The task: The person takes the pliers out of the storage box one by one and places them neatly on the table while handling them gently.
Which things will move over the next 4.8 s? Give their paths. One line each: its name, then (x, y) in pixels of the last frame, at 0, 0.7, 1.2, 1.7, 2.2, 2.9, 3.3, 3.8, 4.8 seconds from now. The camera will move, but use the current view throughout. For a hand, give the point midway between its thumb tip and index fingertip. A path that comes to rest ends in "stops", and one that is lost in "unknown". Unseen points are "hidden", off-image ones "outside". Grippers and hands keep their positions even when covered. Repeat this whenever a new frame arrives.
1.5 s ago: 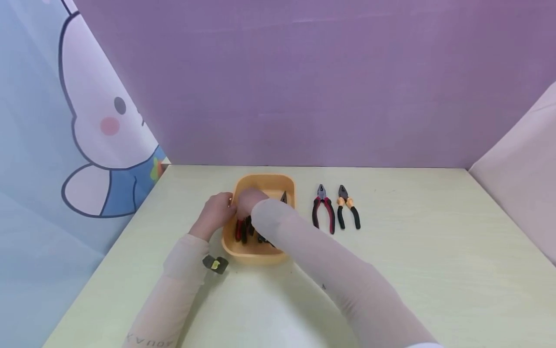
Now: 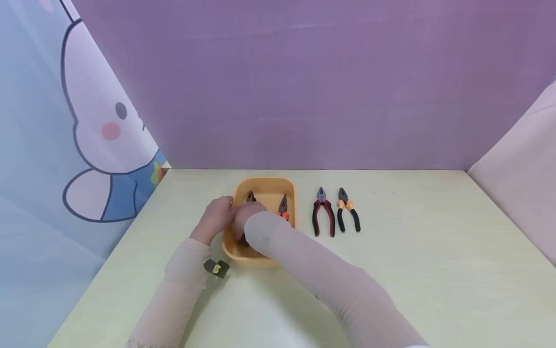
red and black combination pliers: hidden (248, 205) (248, 205) (248, 210) (252, 212) (255, 214) (256, 213) (259, 212) (264, 200)
right hand: (240, 232) (241, 229) (243, 230) (241, 236) (248, 232) (251, 229) (247, 223) (253, 224) (260, 213)

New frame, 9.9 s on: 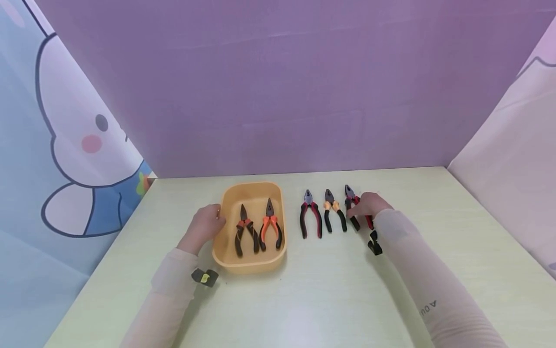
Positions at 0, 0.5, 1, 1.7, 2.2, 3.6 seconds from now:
right hand: (353, 212) (353, 214) (352, 217) (353, 218) (352, 210) (320, 202)

